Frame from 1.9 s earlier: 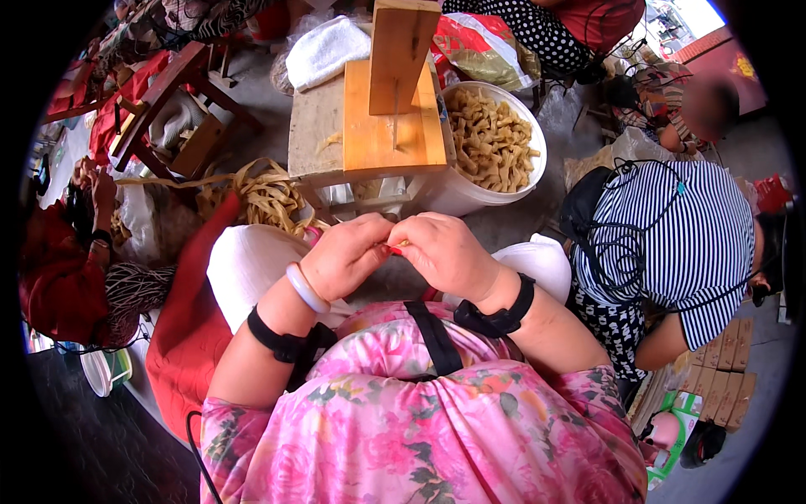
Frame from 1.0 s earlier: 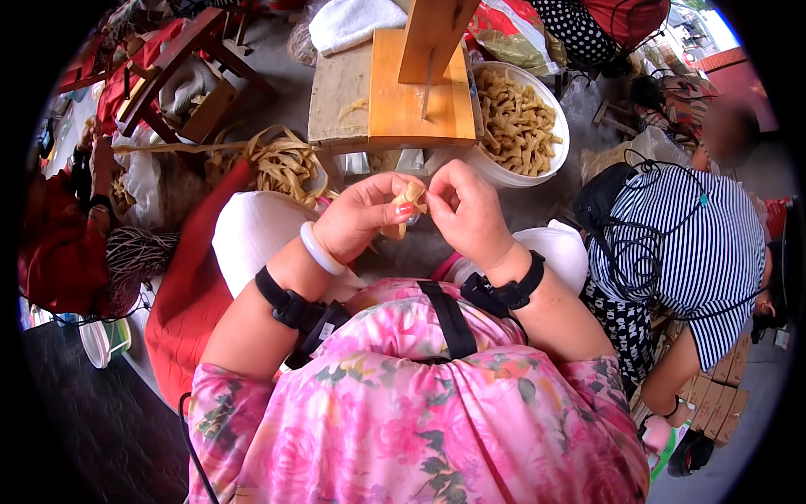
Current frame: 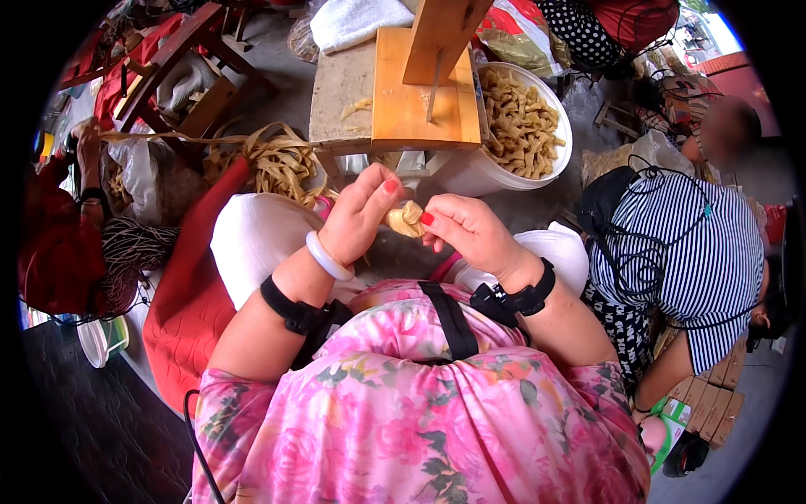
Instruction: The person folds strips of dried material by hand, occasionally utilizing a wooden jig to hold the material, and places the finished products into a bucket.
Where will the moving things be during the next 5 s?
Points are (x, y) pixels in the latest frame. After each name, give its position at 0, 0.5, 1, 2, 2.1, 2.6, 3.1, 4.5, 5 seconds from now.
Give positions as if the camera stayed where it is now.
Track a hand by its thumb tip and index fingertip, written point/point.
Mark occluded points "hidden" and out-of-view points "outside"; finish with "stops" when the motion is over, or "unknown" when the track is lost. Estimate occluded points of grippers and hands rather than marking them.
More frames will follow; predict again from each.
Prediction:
tan dried strip: (404, 220) (401, 194) (382, 204) (408, 169) (411, 156) (391, 91) (430, 175) (415, 212) (377, 166)
left hand: (402, 193)/(399, 193) (400, 203)/(402, 193) (369, 163)/(377, 168) (389, 176)/(384, 165) (389, 155)/(382, 150) (377, 95)/(371, 99) (422, 199)/(435, 162) (404, 215)/(401, 217) (366, 167)/(381, 171)
right hand: (428, 217)/(425, 232) (417, 202)/(423, 208) (406, 229)/(417, 240) (445, 176)/(446, 167) (449, 158)/(448, 150) (460, 106)/(460, 96) (442, 188)/(447, 180) (419, 218)/(418, 207) (426, 211)/(414, 200)

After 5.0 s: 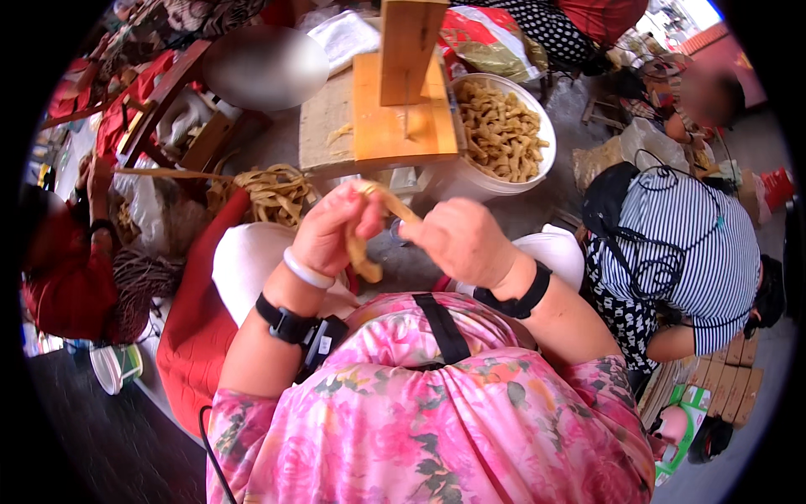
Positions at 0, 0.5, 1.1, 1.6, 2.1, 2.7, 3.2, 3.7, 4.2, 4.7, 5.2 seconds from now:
tan dried strip: (375, 197) (405, 214) (436, 232) (413, 210) (409, 211) (407, 205) (411, 214) (398, 240) (396, 229) (409, 123) (421, 181)
left hand: (365, 198)/(380, 201) (415, 253)/(431, 241) (422, 238)/(430, 221) (410, 222)/(420, 214) (404, 213)/(416, 202) (401, 210)/(411, 192) (402, 221)/(413, 206) (386, 195)/(396, 201) (384, 208)/(390, 206) (389, 127)/(383, 127) (403, 184)/(399, 181)
right hand: (428, 238)/(415, 228) (422, 250)/(414, 243) (436, 217)/(431, 211) (438, 215)/(437, 202) (423, 221)/(426, 205) (426, 219)/(433, 202) (420, 218)/(424, 226) (418, 260)/(423, 270) (430, 239)/(434, 229) (439, 129)/(438, 121) (447, 179)/(441, 150)

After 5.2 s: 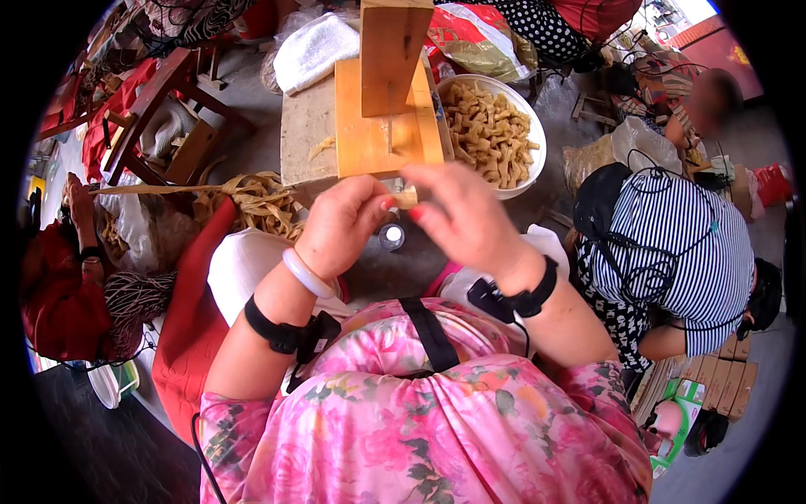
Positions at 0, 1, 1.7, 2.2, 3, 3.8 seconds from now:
tan dried strip: (404, 198) (395, 277) (391, 231) (383, 233) (398, 265) (372, 146)
left hand: (386, 202)/(382, 198) (393, 268)/(398, 253) (389, 244)/(389, 230) (382, 248)/(387, 229) (376, 223)/(377, 215) (363, 140)/(348, 149)
right hand: (431, 196)/(424, 166) (399, 252)/(401, 248) (413, 236)/(407, 219) (400, 243)/(399, 243) (395, 271)/(398, 257) (434, 136)/(435, 129)

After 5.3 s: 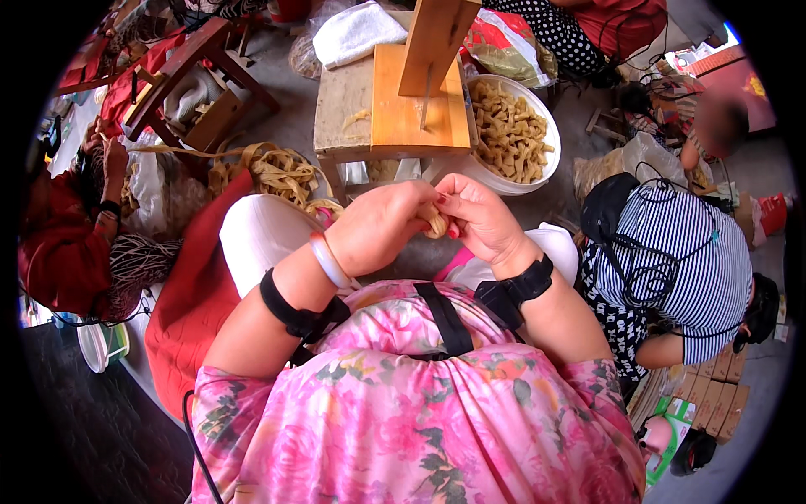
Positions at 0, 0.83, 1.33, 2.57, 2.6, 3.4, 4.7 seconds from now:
tan dried strip: (433, 222) (422, 188) (416, 224) (422, 195) (426, 201) (423, 231) (412, 196)
left hand: (422, 229)/(432, 205) (411, 199)/(420, 189) (398, 185)/(405, 179) (423, 189)/(428, 193) (423, 195)/(427, 198) (416, 227)/(426, 217) (411, 202)/(419, 187)
right hand: (441, 198)/(438, 195) (421, 207)/(420, 213) (413, 232)/(420, 214) (434, 209)/(430, 187) (439, 209)/(435, 189) (429, 219)/(429, 210) (427, 208)/(428, 195)

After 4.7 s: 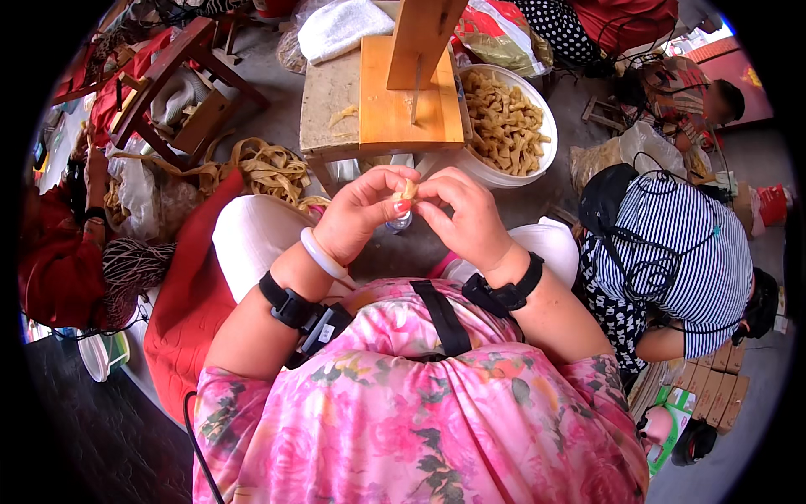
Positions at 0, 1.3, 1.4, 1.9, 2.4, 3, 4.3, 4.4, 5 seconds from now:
tan dried strip: (404, 194) (428, 197) (432, 165) (368, 109) hidden hidden hidden hidden hidden
left hand: (403, 201)/(412, 184) (411, 191)/(411, 185) (413, 161)/(411, 159) (359, 108)/(358, 105) (343, 132)/(344, 123) (333, 137)/(337, 125) (237, 212)/(237, 204) (261, 227)/(258, 217) (308, 218)/(298, 213)
right hand: (421, 206)/(422, 193) (452, 202)/(455, 194) (458, 172)/(453, 164) (470, 119)/(471, 112) (481, 157)/(488, 124) (502, 147)/(502, 126) (491, 224)/(482, 224) (497, 226)/(489, 226) (484, 226)/(480, 226)

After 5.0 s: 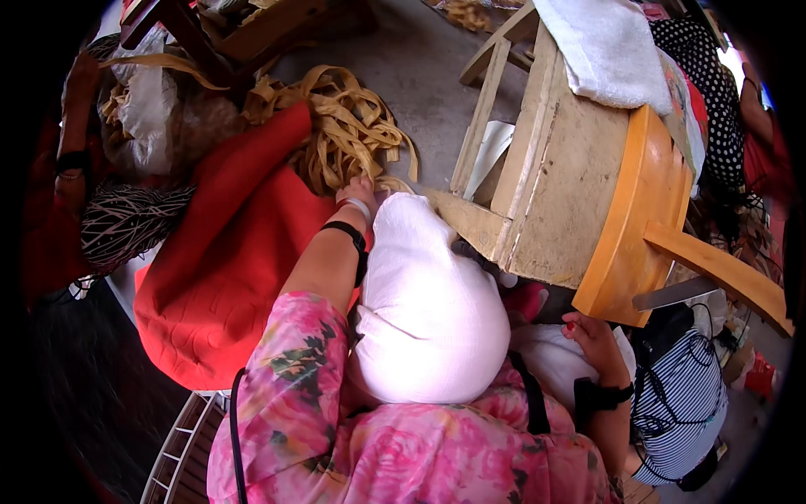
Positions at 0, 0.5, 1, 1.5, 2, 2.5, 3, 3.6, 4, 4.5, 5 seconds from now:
long tan dried strip: (369, 173) (383, 122) (576, 427) hidden outside (505, 376) (497, 426) (531, 417) (553, 403) (544, 403) (561, 367)
left hand: (376, 195)/(364, 180) (392, 131)/(393, 137) unknown
right hand: (573, 328)/(568, 320) (562, 323)/(559, 310) (569, 344)/(566, 328) (561, 493)/(622, 463) (532, 481)/(552, 475) (544, 394)/(546, 385) (541, 420)/(540, 417) (567, 414)/(571, 416) (530, 425)/(534, 430) (566, 396)/(569, 394) (568, 373)/(584, 365)

